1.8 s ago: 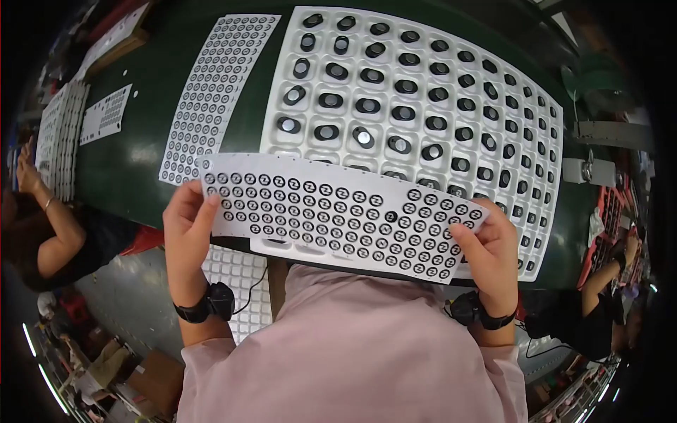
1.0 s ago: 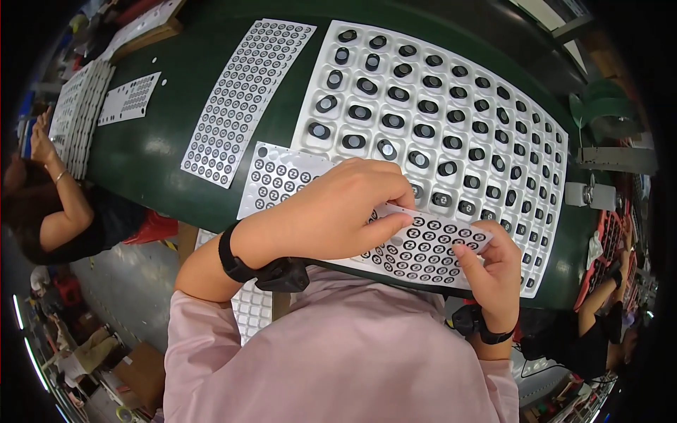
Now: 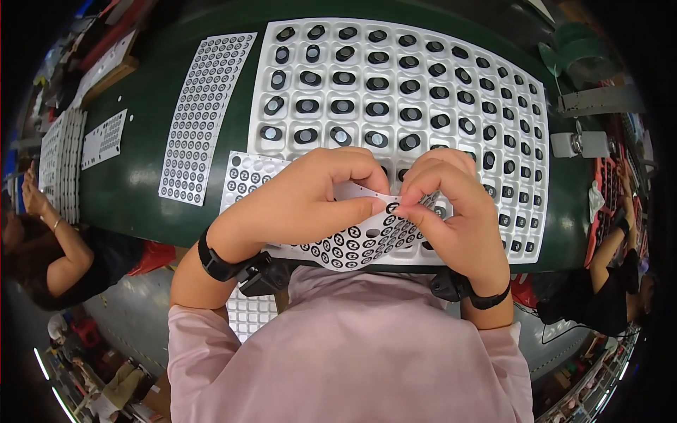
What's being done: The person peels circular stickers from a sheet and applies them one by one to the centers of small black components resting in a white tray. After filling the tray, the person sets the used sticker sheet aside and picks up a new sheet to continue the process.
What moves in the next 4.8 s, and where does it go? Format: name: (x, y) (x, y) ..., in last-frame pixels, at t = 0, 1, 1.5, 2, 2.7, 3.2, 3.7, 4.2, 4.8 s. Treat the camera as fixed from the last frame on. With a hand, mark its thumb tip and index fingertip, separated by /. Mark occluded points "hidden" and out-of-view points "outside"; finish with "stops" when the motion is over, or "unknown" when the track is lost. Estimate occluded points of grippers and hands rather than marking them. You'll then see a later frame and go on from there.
white sheet of round black stickers: (344, 231) (338, 223) (310, 221) (286, 225) stops
round black logo sticker: (392, 208) (398, 200) (359, 190) (337, 146) (290, 136) stops
left hand: (378, 207)/(379, 200) (347, 189)/(333, 186) (300, 192)/(281, 193) (256, 139)/(259, 124) (269, 146)/(270, 128) stops
right hand: (402, 212)/(410, 206) (407, 204)/(417, 200) (375, 197)/(380, 188) (354, 157)/(359, 141) (308, 130)/(308, 126) (303, 127)/(303, 123) (301, 127)/(302, 124) (301, 129)/(304, 124) (318, 137)/(305, 128)

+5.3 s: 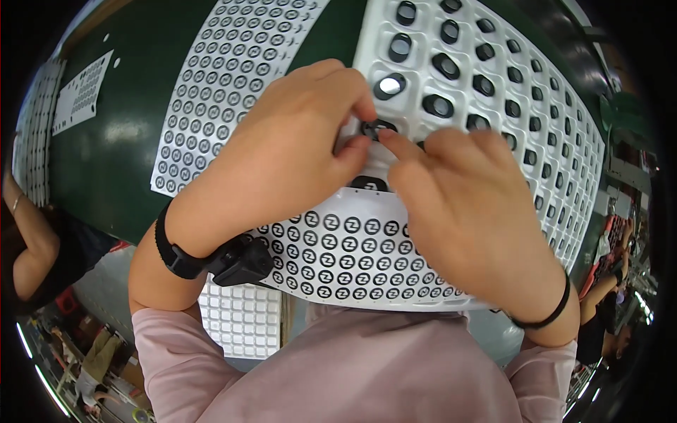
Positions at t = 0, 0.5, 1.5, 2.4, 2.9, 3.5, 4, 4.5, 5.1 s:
white sheet of round black stickers: (338, 245) (338, 245) (380, 273) (376, 273) (367, 246) stops
round black logo sticker: (382, 130) (378, 129) (368, 127) stops
round black logo sticker: hidden (464, 215) (484, 236) (486, 236) (490, 182) (427, 153) (427, 152) (428, 154) (432, 149)
left hand: (348, 141)/(357, 115) (359, 160)/(377, 129) (462, 230)/(464, 220) (457, 204)/(463, 193) (388, 156)/(403, 134) (392, 154)/(414, 135) (389, 152)/(411, 132) (390, 153)/(412, 133) (394, 149)/(414, 129)
right hand: (434, 193)/(413, 176) (484, 228)/(490, 203) (487, 239)/(497, 239) (489, 240)/(496, 239) (496, 197)/(510, 188) (443, 151)/(449, 146) (439, 149)/(447, 144) stops

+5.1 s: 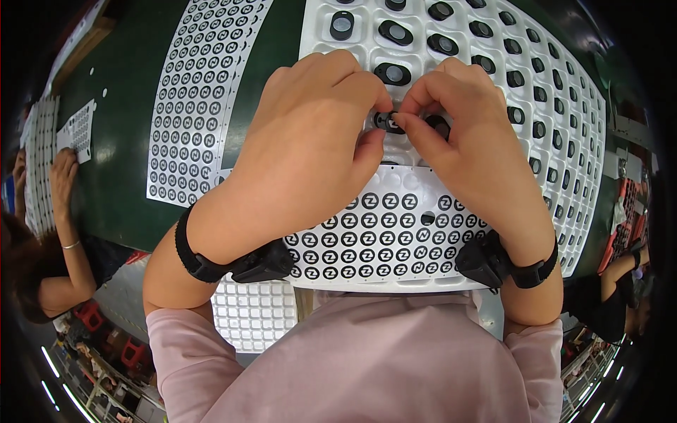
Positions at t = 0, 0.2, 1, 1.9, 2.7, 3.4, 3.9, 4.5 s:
white sheet of round black stickers: (345, 228) (345, 228) (345, 228) (377, 258) (388, 241) (378, 240) (359, 227) (359, 227)
round black logo sticker: hidden hidden hidden (486, 190) (490, 202) (479, 215) (517, 203) (456, 113)
left hand: (360, 129)/(376, 106) (360, 129)/(375, 108) (359, 131)/(371, 109) (438, 180)/(459, 162) (465, 200)/(477, 172) (457, 196)/(463, 170) (386, 125)/(405, 105) (409, 137)/(422, 113)
right hand: (413, 119)/(420, 111) (433, 119)/(439, 109) (466, 169)/(455, 149) (485, 201)/(500, 186) (485, 208)/(510, 214) (485, 216)/(495, 216) (526, 203)/(540, 193) (474, 129)/(478, 117)

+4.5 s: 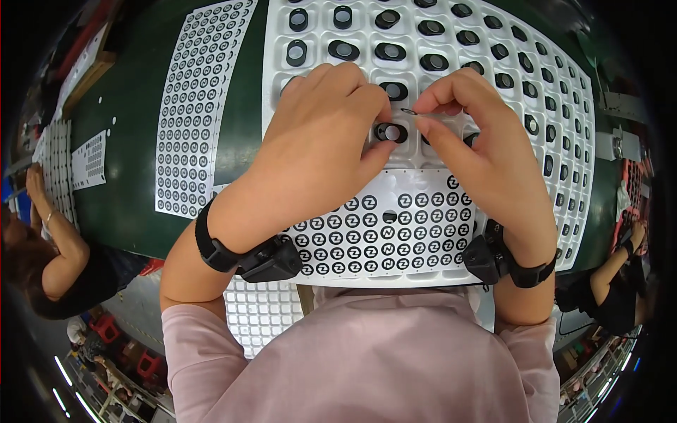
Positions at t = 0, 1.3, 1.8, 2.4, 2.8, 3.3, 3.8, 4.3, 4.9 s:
white sheet of round black stickers: (331, 226) (331, 226) (331, 226) (331, 226) (331, 226) (331, 226) (331, 226) (353, 240) (366, 237)
round black logo sticker: (408, 111) (393, 132) stops
round black logo sticker: hidden hidden hidden hidden hidden hidden (453, 182) (453, 182) (466, 204)
right hand: (430, 124)/(431, 112) (408, 128)/(412, 122) (410, 128)/(414, 121) (409, 127)/(416, 120) (444, 177)/(435, 161) (435, 196)/(407, 176) (490, 197)/(487, 172) (472, 203)/(486, 180) (472, 208)/(491, 197)

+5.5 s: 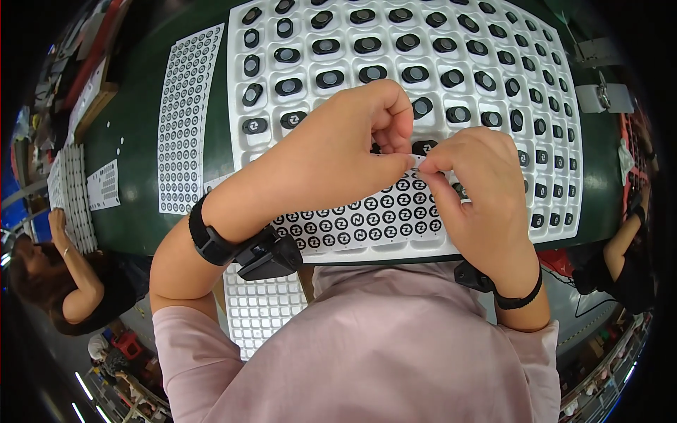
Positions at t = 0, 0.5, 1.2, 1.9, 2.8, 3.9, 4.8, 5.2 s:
white sheet of round black stickers: (326, 216) (311, 202) stops
round black logo sticker: (417, 169) (458, 171) (394, 81) (379, 107) (376, 108) (377, 104) (381, 111) (379, 111)
small black oval component: (379, 110) (379, 110) (378, 92) (373, 107) (374, 109) (375, 104) (381, 111) (379, 111)
left hand: (404, 166)/(401, 139) (354, 102)/(360, 82) (369, 114)/(367, 85) (354, 127)/(363, 90) (350, 129)/(365, 94) (350, 127)/(359, 91) (325, 107)/(333, 73) (353, 128)/(357, 101)
right hand: (434, 174)/(439, 172) (467, 170)/(474, 163) (414, 93)/(417, 76) (391, 107)/(391, 105) (385, 110)/(391, 105) (385, 95)/(383, 96) (403, 120)/(398, 100) (429, 95)/(432, 77)

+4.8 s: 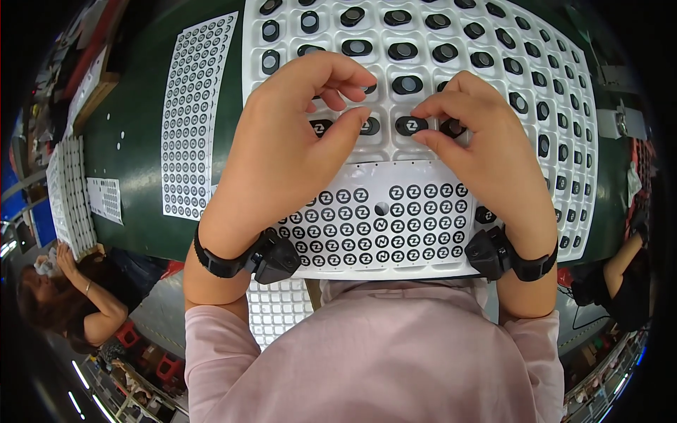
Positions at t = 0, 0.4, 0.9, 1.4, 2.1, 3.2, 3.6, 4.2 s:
white sheet of round black stickers: (331, 218) (331, 218) (340, 229) (344, 226) (360, 234) (364, 217) stops
round black logo sticker: (462, 174) (462, 174) (462, 174) (462, 174) (474, 193) (500, 198) (499, 154) (454, 127)
left hand: (354, 118)/(367, 82) (383, 144)/(390, 115) (412, 169)/(413, 148) (425, 169)/(425, 154) (455, 194)/(459, 188) (431, 129)/(429, 113) (430, 131)/(425, 115) (435, 132)/(434, 115)
right hand: (431, 136)/(429, 114) (468, 119)/(473, 101) (501, 173)/(512, 166) (488, 189)/(502, 175) (476, 203)/(504, 203) (509, 201)/(519, 197) (514, 167)/(526, 158) (466, 128)/(467, 124)

